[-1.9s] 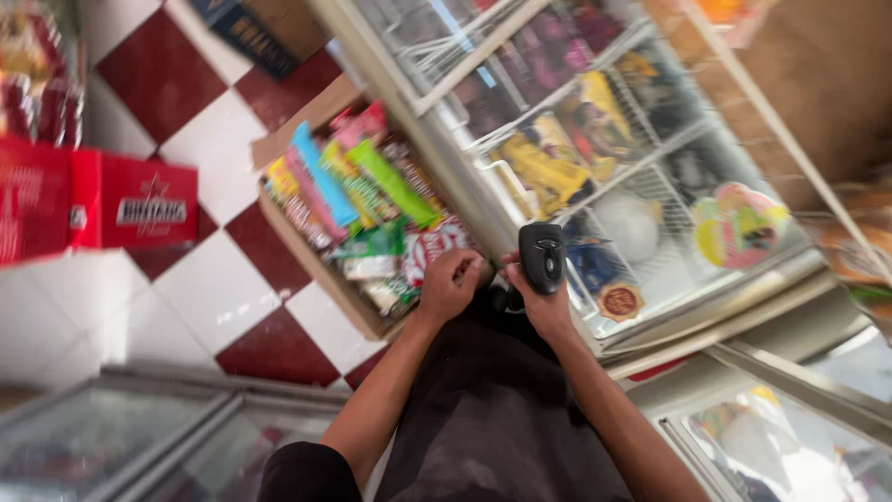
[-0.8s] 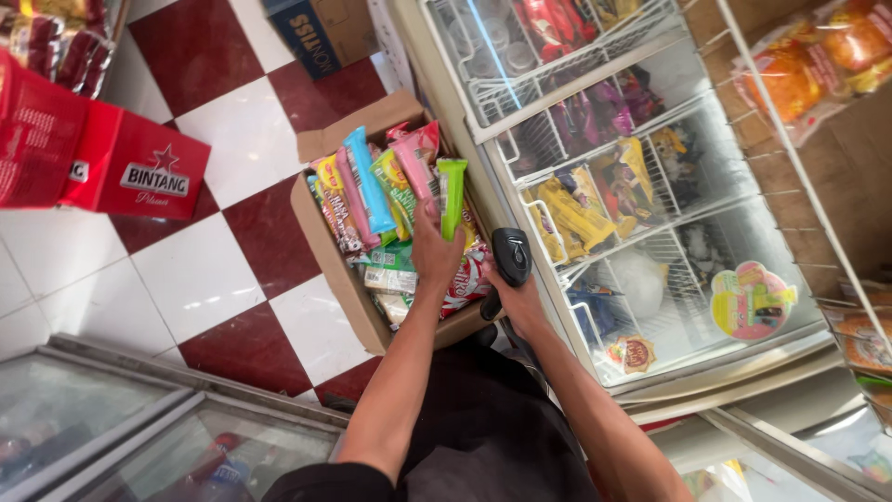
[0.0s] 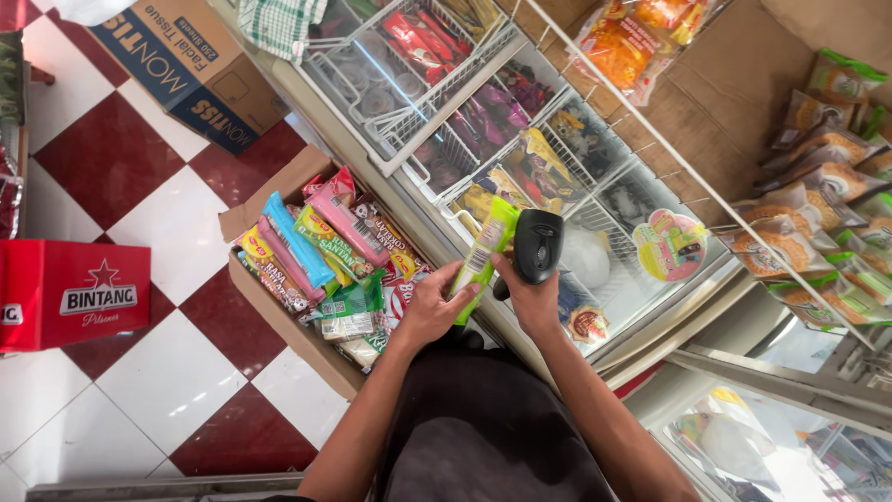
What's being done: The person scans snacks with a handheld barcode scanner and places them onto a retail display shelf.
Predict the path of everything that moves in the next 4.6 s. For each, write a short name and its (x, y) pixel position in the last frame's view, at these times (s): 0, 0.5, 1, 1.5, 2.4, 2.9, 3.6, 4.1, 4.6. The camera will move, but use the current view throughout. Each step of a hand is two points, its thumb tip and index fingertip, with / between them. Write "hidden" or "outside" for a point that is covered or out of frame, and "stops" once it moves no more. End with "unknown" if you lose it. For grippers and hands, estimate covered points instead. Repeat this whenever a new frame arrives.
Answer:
black handheld barcode scanner: (537, 244) (581, 247) (524, 247) (417, 188) (399, 107) (390, 101) (517, 210) (578, 246) (626, 251)
green Santan snack packet: (484, 255) (507, 271) (465, 277) (389, 196) (377, 132) (373, 130) (487, 203) (537, 247) (578, 259)
green and white checked cloth: (280, 24) (280, 24) (280, 24) (280, 24) outside (308, 93) (469, 209) (514, 258) (535, 228)
left hand: (477, 287)/(476, 268) (493, 302)/(489, 261) (460, 304)/(457, 286) (383, 214)/(392, 208) (326, 96)/(315, 84) (351, 142)/(343, 123) (472, 230)/(453, 188) (505, 266)/(499, 249) (537, 251)/(514, 219)
right hand: (496, 260)/(509, 245) (536, 252)/(547, 247) (492, 257)/(498, 245) (392, 211)/(399, 200) (374, 121)/(385, 110) (368, 121)/(372, 114) (498, 237)/(504, 206) (541, 260)/(545, 250) (588, 264)/(595, 246)

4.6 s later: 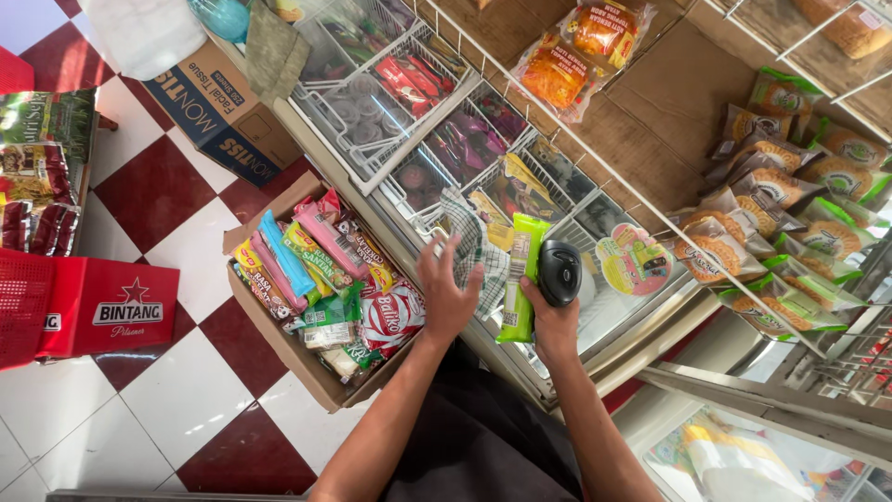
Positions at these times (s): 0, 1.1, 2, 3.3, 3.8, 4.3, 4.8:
black handheld barcode scanner: (559, 272) (582, 253) (655, 218) (502, 258) (400, 294) (402, 290) (424, 250)
green Santan snack packet: (521, 279) (534, 231) (570, 117) (630, 120) stops
green Santan snack packet: (316, 257) (316, 257) (316, 257) (316, 257) (316, 257) (324, 259) (379, 250)
left hand: (477, 269)/(455, 239) (520, 251)/(525, 222) (606, 123)/(563, 104) (443, 271)/(448, 266) (360, 305)/(344, 298) (351, 292)/(350, 298) (406, 318)/(394, 311)
right hand: (523, 282)/(533, 266) (545, 267)/(555, 243) (609, 203)/(624, 203) (474, 267)/(476, 257) (384, 314)/(390, 307) (386, 312)/(396, 309) (395, 277)/(406, 253)

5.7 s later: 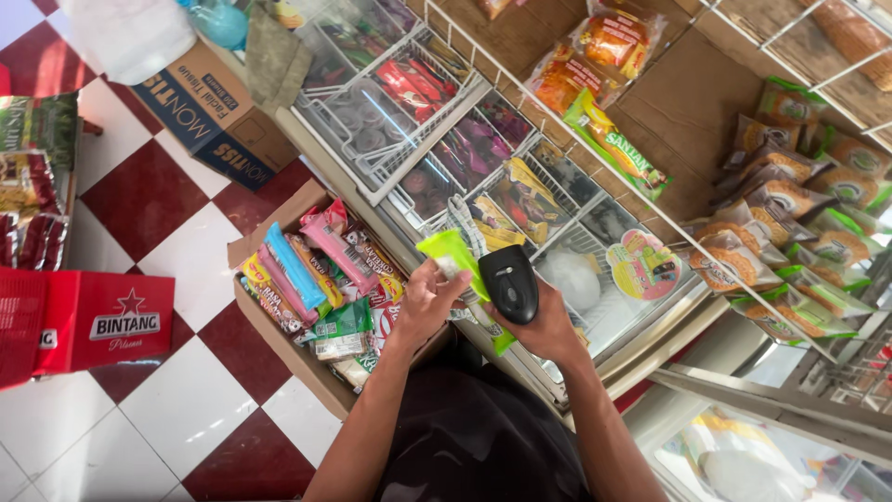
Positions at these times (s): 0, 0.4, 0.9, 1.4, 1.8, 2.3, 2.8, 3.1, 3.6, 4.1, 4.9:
black handheld barcode scanner: (509, 283) (555, 284) (587, 256) (681, 220) (716, 199) (706, 184) (682, 174) (670, 166) (659, 169) (454, 284) (415, 306)
green Santan snack packet: (463, 276) (509, 221) (548, 199) (619, 165) (635, 123) (649, 113) (638, 126) (634, 127) (626, 166) stops
left hand: (465, 278)/(465, 263) (480, 229)/(485, 223) (531, 213)/(531, 190) (593, 195)/(639, 158) (618, 130)/(670, 117) (617, 81)/(628, 47) (603, 101)/(607, 95) (609, 129)/(611, 117) (614, 146)/(622, 117) (399, 305)/(399, 301) (381, 278)/(343, 265)
right hand: (485, 308)/(499, 285) (525, 302)/(544, 295) (549, 263)/(559, 241) (631, 218)/(659, 195) (683, 189)/(693, 178) (663, 178)/(695, 179) (645, 181)/(687, 168) (635, 175)/(681, 163) (623, 174)/(658, 165) (427, 299)/(429, 291) (398, 327)/(400, 317)

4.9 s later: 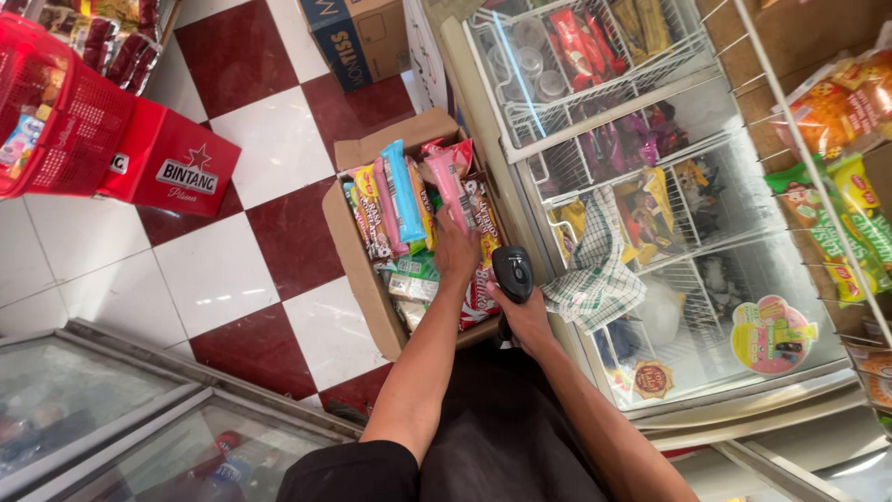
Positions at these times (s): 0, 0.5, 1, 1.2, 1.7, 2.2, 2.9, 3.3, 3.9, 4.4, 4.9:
black handheld barcode scanner: (513, 273) (529, 270) (627, 267) (632, 291) (644, 302) (843, 308) outside outside outside outside outside
pink and brown chocolate snack packet: (447, 188) (471, 225) (589, 227) (602, 216) (642, 233) (821, 239) outside outside outside outside (869, 136)
left hand: (479, 231)/(446, 205) (473, 262)/(472, 246) (569, 270)/(565, 234) (564, 240)/(545, 217) (604, 248)/(588, 226) (797, 330)/(844, 293) outside outside outside outside (879, 159)/(889, 149)
right hand: (490, 288)/(491, 278) (504, 283)/(509, 271) (584, 272)/(593, 258) (600, 309)/(604, 301) (608, 318)/(614, 309) (805, 320)/(820, 271) outside outside outside (883, 190)/outside outside

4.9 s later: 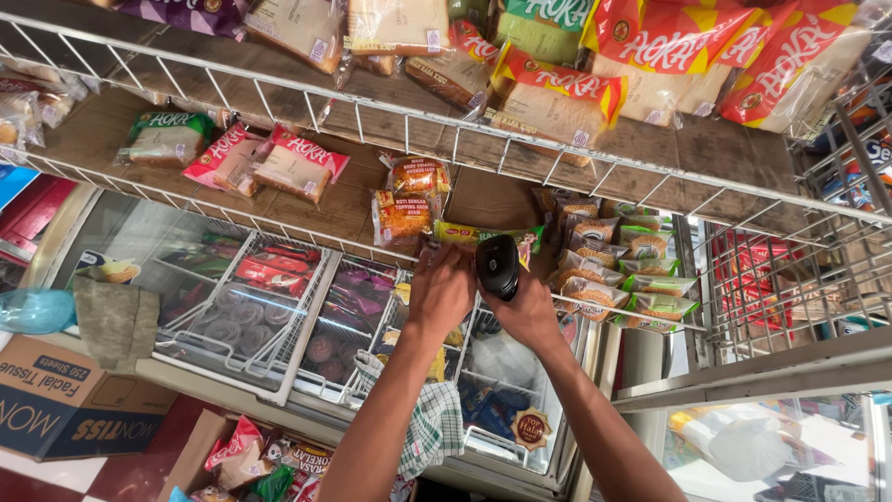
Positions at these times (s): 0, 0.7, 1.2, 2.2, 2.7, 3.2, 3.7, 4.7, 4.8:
black handheld barcode scanner: (498, 265) (421, 434) (364, 493) (362, 486) (383, 476) (421, 451) (454, 415) (462, 440) (459, 445)
pink and brown chocolate snack packet: (464, 254) (493, 266) stops
pink and brown chocolate snack packet: (307, 457) (307, 457) (307, 457) (317, 471) outside (390, 485) (435, 470) (402, 426) (404, 424)
left hand: (469, 272)/(470, 261) (372, 481)/(375, 480) outside (345, 479)/(339, 491) outside (402, 492)/(398, 461) (448, 472)/(437, 445) (401, 436)/(393, 426) (405, 436)/(395, 425)
right hand: (483, 288)/(500, 271) (403, 462)/(399, 446) outside/(364, 498) outside outside/(368, 501) (402, 487)/(403, 472) (438, 453)/(440, 438) (453, 480)/(457, 471) (449, 486)/(455, 479)

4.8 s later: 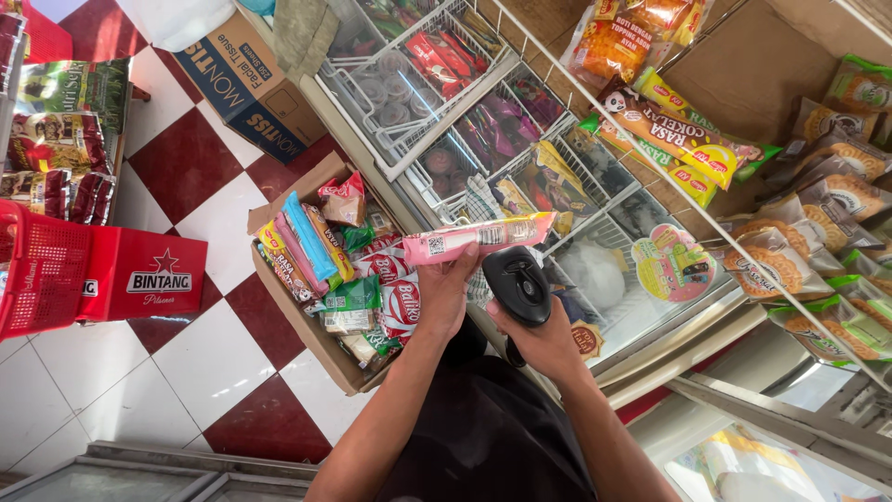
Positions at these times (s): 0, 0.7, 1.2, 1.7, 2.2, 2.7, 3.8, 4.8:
black handheld barcode scanner: (517, 284) (640, 249) (741, 206) (756, 155) (744, 116) (724, 100) (697, 126) (409, 282)
pink and brown chocolate snack packet: (478, 237) (556, 222) (624, 167) (676, 100) (719, 75) (713, 73) (693, 125) (693, 125)
left hand: (472, 249)/(468, 235) (549, 242)/(590, 224) (616, 173)/(658, 142) (669, 129)/(706, 98) (688, 112)/(697, 93) (663, 103)/(677, 94) (637, 141)/(670, 88) (358, 276)/(336, 268)
right hand: (490, 309)/(497, 308) (637, 270)/(613, 235) (676, 206)/(708, 192) (706, 152)/(720, 144) (700, 127)/(729, 122) (685, 127)/(711, 109) (656, 132)/(681, 128) (395, 304)/(395, 295)

